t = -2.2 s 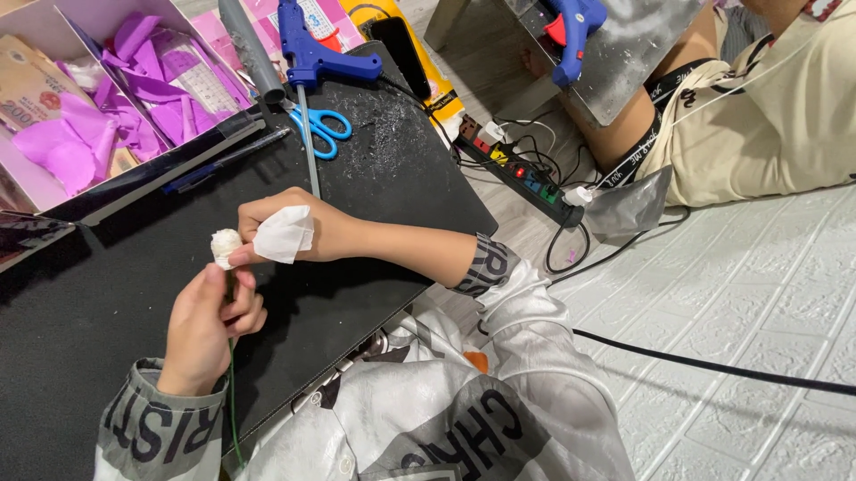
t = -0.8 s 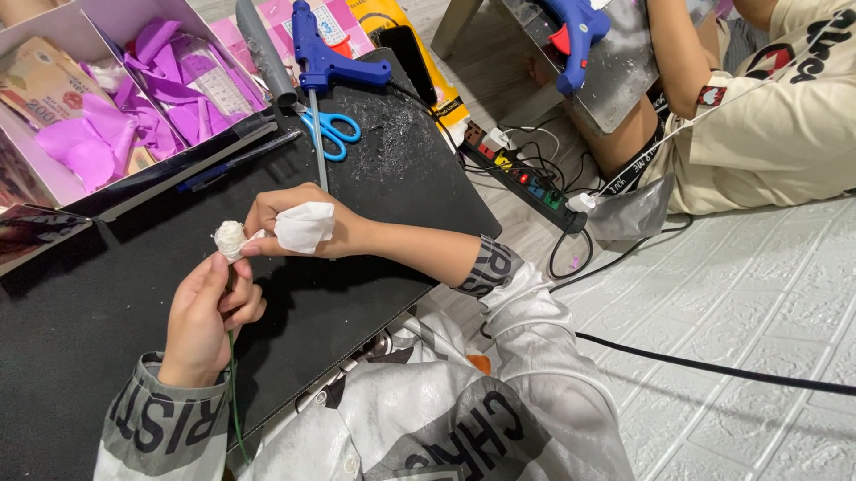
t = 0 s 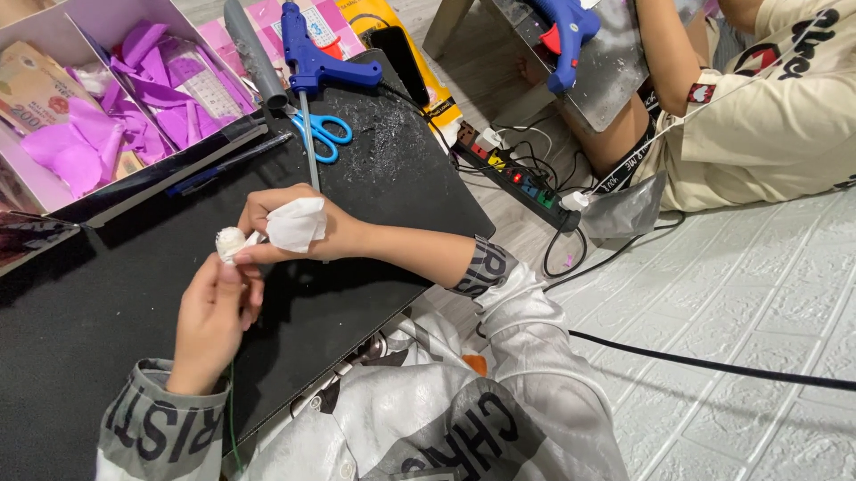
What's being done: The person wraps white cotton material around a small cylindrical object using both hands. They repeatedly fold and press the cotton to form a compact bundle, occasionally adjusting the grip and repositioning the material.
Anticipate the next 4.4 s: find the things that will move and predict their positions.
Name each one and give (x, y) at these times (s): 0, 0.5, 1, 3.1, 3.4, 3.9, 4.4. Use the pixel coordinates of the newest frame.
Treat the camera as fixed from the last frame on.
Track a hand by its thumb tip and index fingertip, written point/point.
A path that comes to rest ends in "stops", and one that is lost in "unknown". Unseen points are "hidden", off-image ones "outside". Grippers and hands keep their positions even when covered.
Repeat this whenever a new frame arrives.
white cotton bud on green wire stem: (231, 246) (239, 244) (209, 238) hidden hidden (172, 276) (106, 289)
left hand: (227, 260)/(253, 280) (234, 262)/(225, 259) (207, 252)/(225, 269) unknown
right hand: (241, 261)/(277, 240) (237, 257)/(270, 237) (242, 280)/(251, 267) unknown

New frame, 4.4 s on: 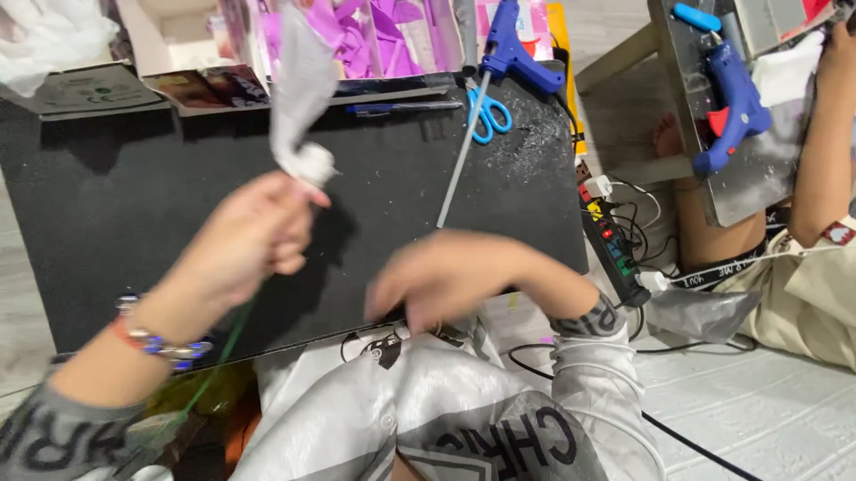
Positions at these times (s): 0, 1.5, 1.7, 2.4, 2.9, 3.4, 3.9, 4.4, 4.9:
white cotton bud on green wire stem: (310, 164) (377, 170) (375, 164) (367, 158) (373, 172) (393, 189) stops
left hand: (304, 186)/(314, 200) (365, 186)/(374, 198) (364, 182)/(376, 194) (355, 172)/(363, 184) (364, 179)/(373, 198) (380, 198)/(391, 216) (376, 199)/(390, 214) (380, 204)/(395, 224) (380, 207)/(390, 230)
right hand: (423, 312)/(389, 312) (401, 187)/(394, 190) (403, 181)/(395, 183) (393, 184)/(390, 185) (430, 217)/(392, 207) (389, 203)/(405, 216) (389, 196)/(407, 208) stops

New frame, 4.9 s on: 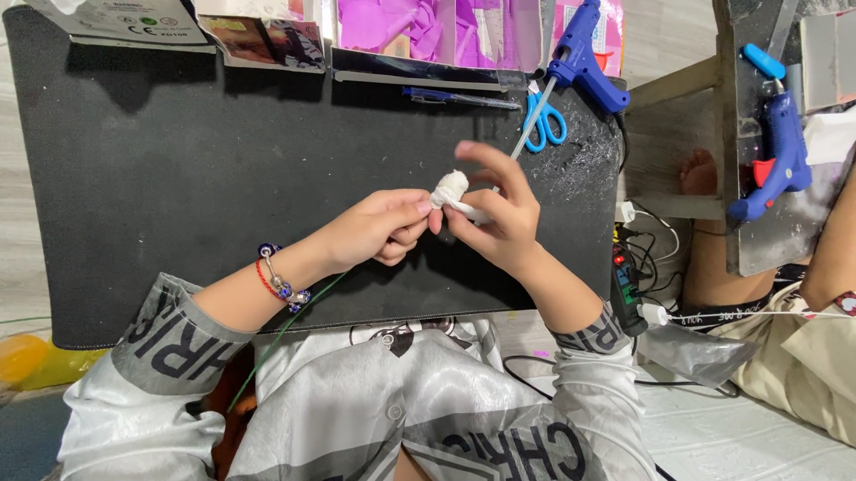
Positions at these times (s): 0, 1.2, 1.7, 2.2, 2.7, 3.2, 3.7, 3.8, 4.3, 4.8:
white cotton bud on green wire stem: (451, 190) (450, 192) (449, 193) (459, 239) (457, 200) (439, 179) (447, 189) (450, 192) (457, 202) (456, 209)
left hand: (427, 204)/(433, 231) (428, 204)/(441, 217) (431, 209)/(441, 228) (439, 243)/(435, 266) (434, 211)/(445, 228) (418, 195)/(431, 210) (425, 202)/(433, 225) (426, 205)/(435, 228) (430, 211)/(440, 233) (438, 221)/(440, 239)
right hand: (444, 198)/(459, 208) (449, 201)/(460, 211) (453, 196)/(451, 213) (461, 250)/(438, 228) (455, 208)/(445, 194) (450, 196)/(450, 200) (452, 198)/(456, 210) (460, 205)/(461, 212) (477, 210)/(477, 224) (469, 218)/(472, 228)

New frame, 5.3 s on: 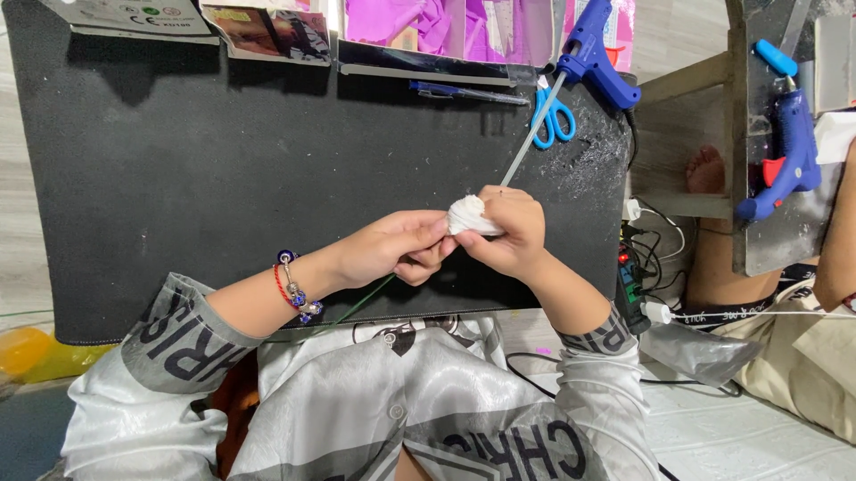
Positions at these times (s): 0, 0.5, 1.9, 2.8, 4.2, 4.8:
white cotton bud on green wire stem: (467, 216) (469, 192) (456, 179) (446, 176) (457, 198) (469, 231)
left hand: (443, 224)/(445, 254) (443, 216)/(450, 215) (438, 201)/(452, 220) (425, 190)/(430, 218) (435, 201)/(431, 230) (453, 237)/(451, 262)
right hand: (458, 230)/(482, 232) (461, 199)/(456, 186) (460, 192)/(456, 179) (449, 187)/(453, 185) (462, 196)/(453, 200) (468, 202)/(459, 180)

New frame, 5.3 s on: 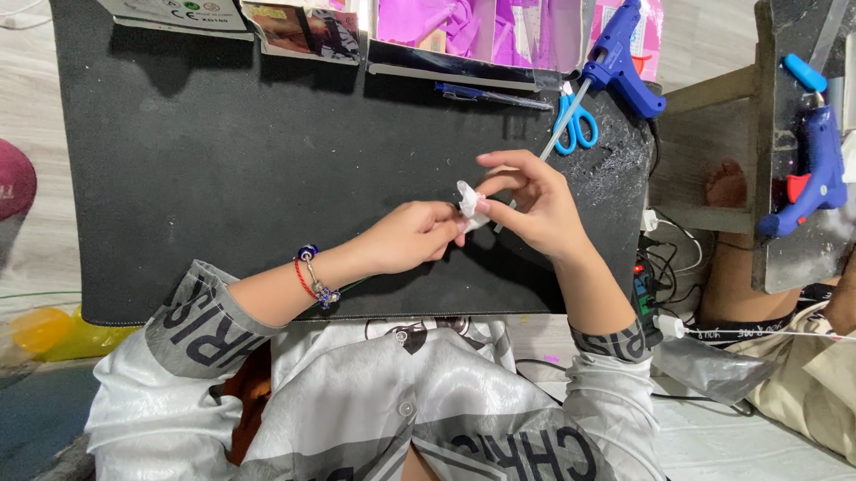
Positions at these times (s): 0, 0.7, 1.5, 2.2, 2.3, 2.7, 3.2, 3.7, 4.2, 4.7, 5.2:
white cotton bud on green wire stem: (473, 211) (468, 205) (469, 191) (462, 178) (463, 180) (459, 178) (458, 186) (464, 178) (468, 183) (472, 179) (470, 174)
left hand: (459, 222)/(462, 244) (447, 204)/(458, 209) (450, 191)/(459, 205) (449, 189)/(452, 181) (450, 192)/(454, 183) (449, 179)/(459, 183) (452, 191)/(453, 175) (445, 178)/(458, 176) (450, 188)/(461, 177) (454, 189)/(454, 185) (450, 189)/(451, 184)
right hand: (475, 208)/(479, 158) (474, 197)/(476, 166) (461, 201)/(470, 168) (462, 192)/(475, 189) (462, 188)/(472, 194) (461, 191)/(466, 198) (472, 192)/(462, 224) (465, 198)/(456, 225) (452, 208)/(475, 236) (461, 200)/(492, 225) (465, 194)/(484, 217)

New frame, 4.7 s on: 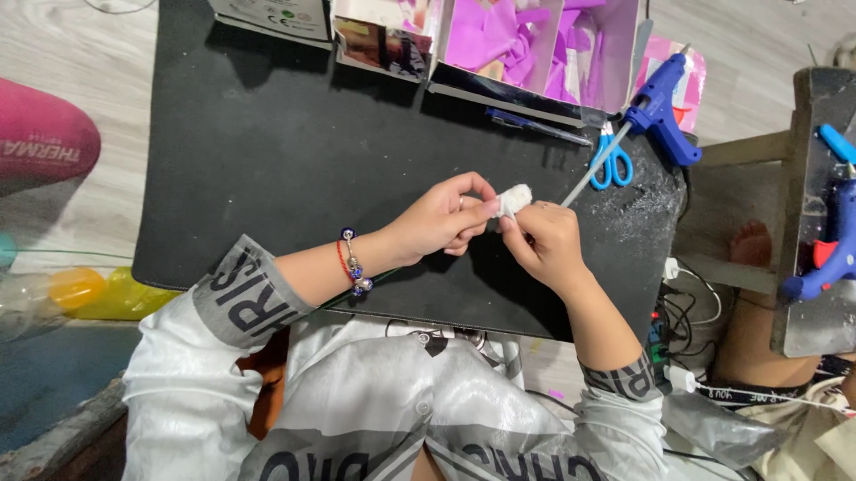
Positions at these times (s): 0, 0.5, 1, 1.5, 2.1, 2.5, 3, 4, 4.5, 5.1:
white cotton bud on green wire stem: (514, 202) (511, 197) (508, 201) (500, 192) (502, 189) (506, 191) (505, 191) (507, 191) (508, 197) (513, 208)
left hand: (496, 208)/(496, 205) (491, 208)/(492, 205) (489, 210)/(491, 208) (481, 201)/(488, 204) (489, 209)/(489, 197) (487, 206)/(490, 204) (491, 201)/(497, 203) (488, 204)/(495, 213) (485, 207)/(498, 223) (489, 213)/(491, 245)
right hand: (501, 220)/(526, 247) (503, 215)/(517, 239) (503, 215)/(507, 236) (500, 211)/(495, 233) (498, 210)/(501, 226) (495, 211)/(496, 221) (502, 215)/(496, 239) (505, 201)/(505, 222) (508, 205)/(507, 178) (506, 220)/(514, 207)

